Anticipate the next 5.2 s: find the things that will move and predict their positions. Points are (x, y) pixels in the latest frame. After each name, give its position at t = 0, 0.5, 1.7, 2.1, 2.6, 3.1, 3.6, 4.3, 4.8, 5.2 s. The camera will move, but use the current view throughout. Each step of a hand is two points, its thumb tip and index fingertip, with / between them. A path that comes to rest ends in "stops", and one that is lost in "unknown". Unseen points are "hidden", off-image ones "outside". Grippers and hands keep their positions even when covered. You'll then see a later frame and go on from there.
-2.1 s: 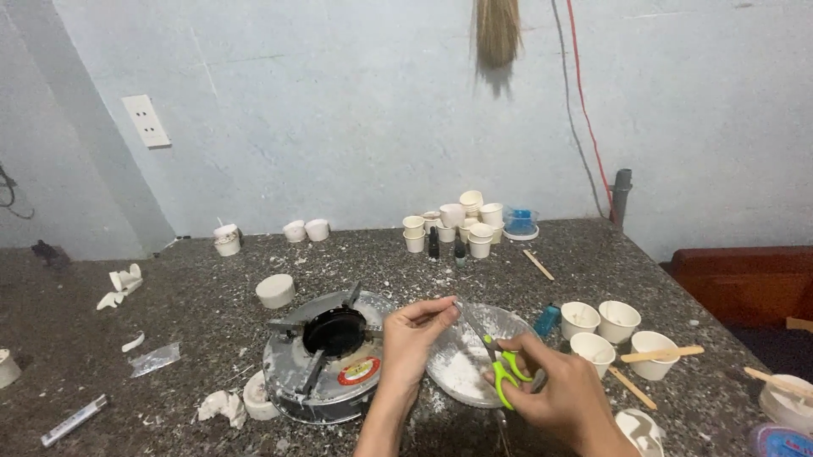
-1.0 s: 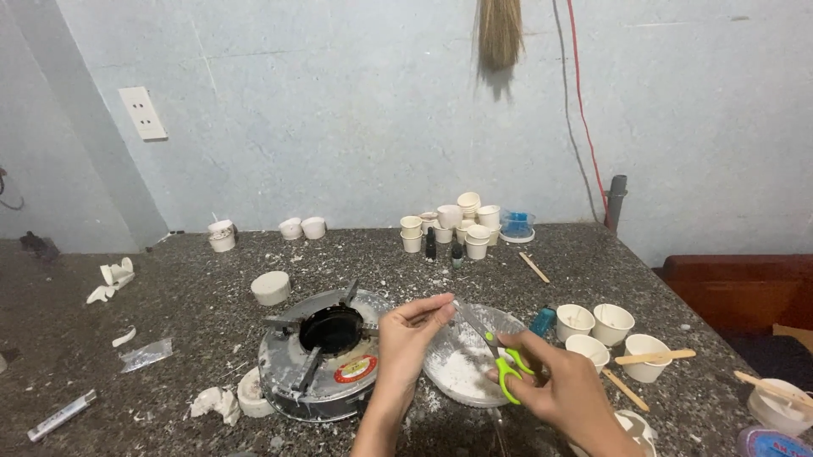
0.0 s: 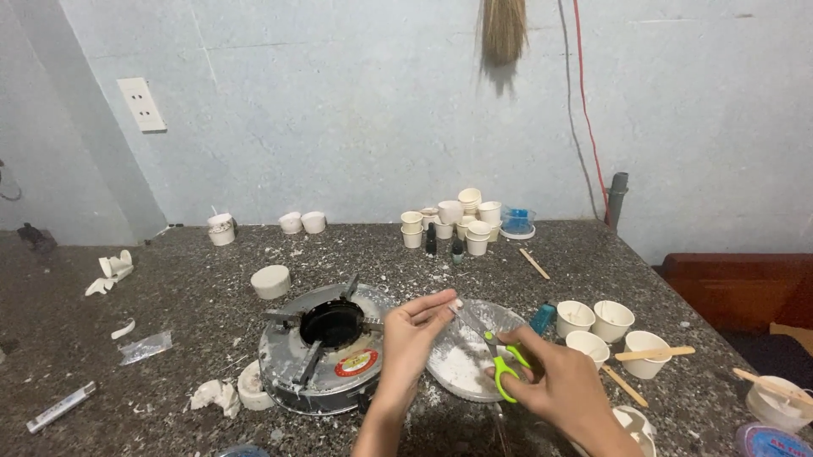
green-handled scissors: (495, 347) (494, 345) (495, 346) (492, 347) (493, 349) (530, 322) (529, 320) (507, 353) (509, 353) (522, 342)
left hand: (454, 313)/(452, 291) (453, 314)/(452, 293) (458, 313)/(456, 298) (456, 315)/(453, 301) (456, 318)/(462, 302) (450, 324)/(454, 309) (449, 329)/(456, 319) (449, 328)/(454, 312) (449, 325)/(453, 313) (447, 320)/(452, 311)
right hand: (498, 375)/(499, 346) (493, 373)/(499, 347) (503, 373)/(504, 350) (505, 374)/(504, 349) (511, 372)/(502, 346) (539, 349)/(539, 322) (540, 345)/(535, 316) (522, 353)/(530, 366) (511, 362)/(517, 358) (537, 353)/(520, 333)

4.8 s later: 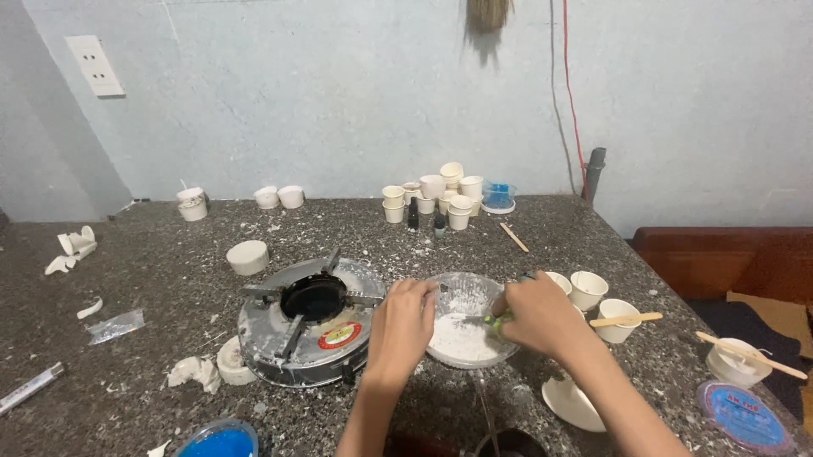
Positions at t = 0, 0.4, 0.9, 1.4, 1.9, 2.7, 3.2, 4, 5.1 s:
green-handled scissors: (490, 322) (503, 311) (496, 312) (490, 313) (486, 311) (483, 313) (481, 313) stops
left hand: (431, 297)/(435, 285) (430, 292)/(435, 283) (445, 291)/(451, 292) (444, 293)/(443, 276) (444, 293)/(444, 281) (444, 290)/(439, 278) (444, 291)/(444, 278) (438, 290)/(444, 278) (440, 289)/(437, 280)
right hand: (492, 331)/(497, 327) (517, 321)/(501, 303) (515, 327)/(495, 302) (507, 334)/(491, 304) (500, 331)/(486, 303) (495, 336)/(482, 307) (492, 335)/(481, 306) (488, 336)/(480, 304) (488, 339)/(476, 301)

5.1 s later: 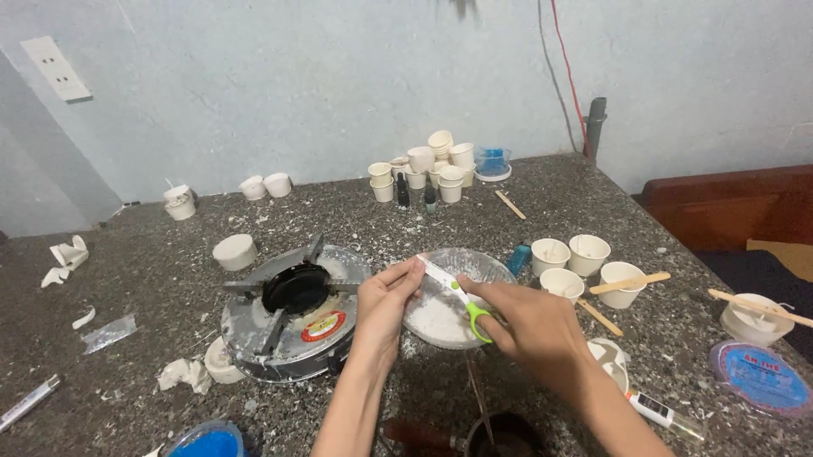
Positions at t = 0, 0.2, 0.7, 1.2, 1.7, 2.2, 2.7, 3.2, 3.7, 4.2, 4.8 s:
green-handled scissors: (464, 294) (463, 294) (465, 293) (466, 293) (470, 295) (487, 295) (470, 289) (468, 293) (473, 291) (475, 286) (469, 290)
right hand: (477, 316)/(462, 277) (481, 316)/(464, 279) (479, 314)/(466, 280) (485, 314)/(465, 285) (490, 314)/(468, 289) (501, 317)/(484, 289) (485, 317)/(469, 281) (485, 318)/(467, 286) (493, 318)/(474, 288) (490, 318)/(475, 281) (482, 316)/(470, 287)

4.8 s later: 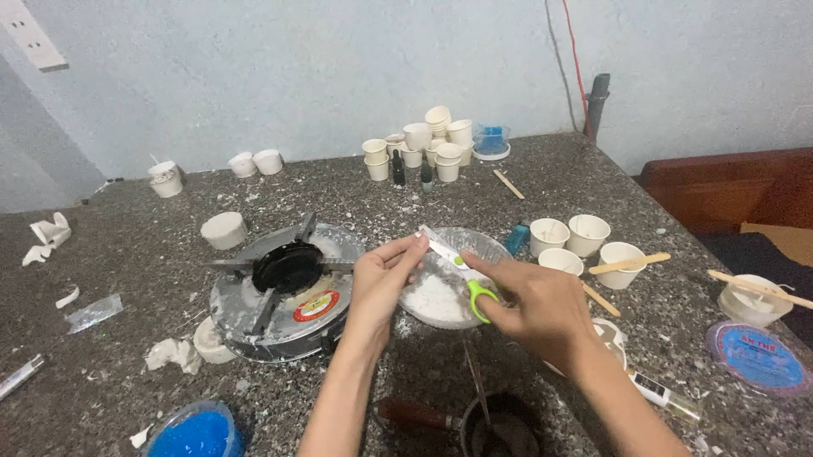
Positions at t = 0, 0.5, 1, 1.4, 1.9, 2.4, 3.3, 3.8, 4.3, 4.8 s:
green-handled scissors: (466, 269) (464, 272) (463, 276) (464, 274) (468, 276) (461, 276) (477, 266) (473, 268) (472, 273) (524, 228)
left hand: (429, 241)/(423, 239) (430, 242)/(426, 241) (427, 246)/(420, 247) (436, 253)/(433, 259) (441, 251)/(435, 258) (430, 251)/(432, 260) (425, 247)/(424, 239) (416, 234)/(413, 223) (411, 238)/(411, 233) (424, 255)/(405, 224)
right hand: (480, 295)/(468, 266) (476, 295)/(463, 268) (475, 292)/(460, 265) (476, 297)/(463, 264) (479, 293)/(461, 267) (487, 302)/(456, 260) (489, 291)/(477, 248) (488, 292)/(471, 258) (487, 295)/(469, 263) (525, 262)/(527, 218)

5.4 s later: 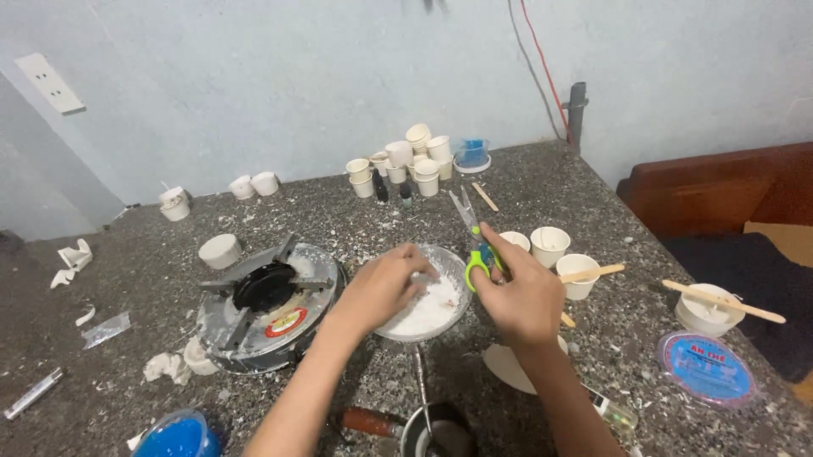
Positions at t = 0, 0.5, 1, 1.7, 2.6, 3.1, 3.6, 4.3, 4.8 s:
green-handled scissors: (476, 240) (472, 241) (465, 249) (466, 250) (459, 253) (459, 254) (453, 258) (445, 265) (428, 264)
left hand: (421, 293)/(432, 283) (409, 276)/(411, 274) (403, 297)/(402, 297) (424, 292)/(420, 295) (391, 288)/(382, 293) (384, 269)/(386, 286) (299, 313)/(272, 253) outside unknown
right hand: (479, 272)/(483, 229) (477, 275)/(477, 232) (466, 282)/(467, 241) (468, 283)/(468, 244) (465, 290)/(460, 250) (467, 288)/(464, 248) (463, 293)/(455, 252) (453, 293)/(449, 251) (445, 291)/(421, 245)

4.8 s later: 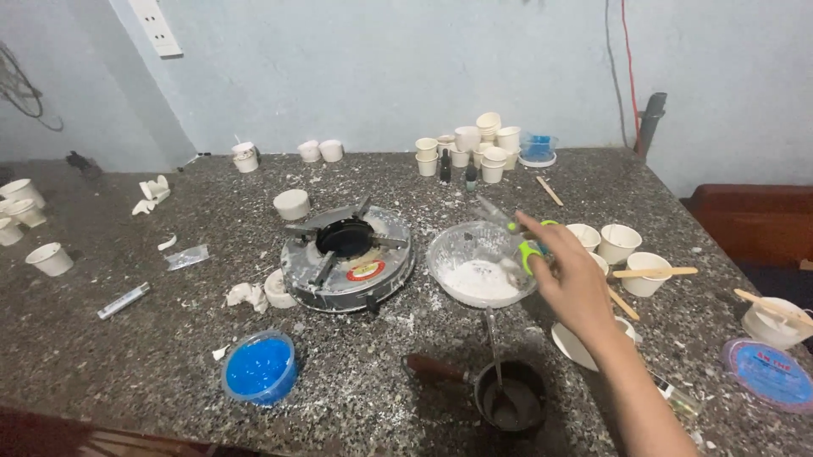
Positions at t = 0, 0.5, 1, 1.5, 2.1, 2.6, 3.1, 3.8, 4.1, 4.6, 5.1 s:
green-handled scissors: (521, 235) (526, 230) (530, 232) (521, 240) (421, 262) (409, 320) (424, 334) (400, 362) (395, 363) (391, 368) (390, 367)
clear plastic cup of blue gel: (260, 367) (260, 367) (260, 368) (301, 371) (319, 362) (347, 372) (360, 357) stops
right hand: (533, 262)/(517, 216) (533, 258)/(542, 230) (541, 256)/(539, 228) (533, 268)/(528, 231) (439, 284)/(426, 259) (437, 334)/(418, 314) (447, 358)/(447, 342) (421, 387)/(428, 375) (415, 389)/(426, 369) (403, 398)/(410, 372) (405, 393)/(413, 374)

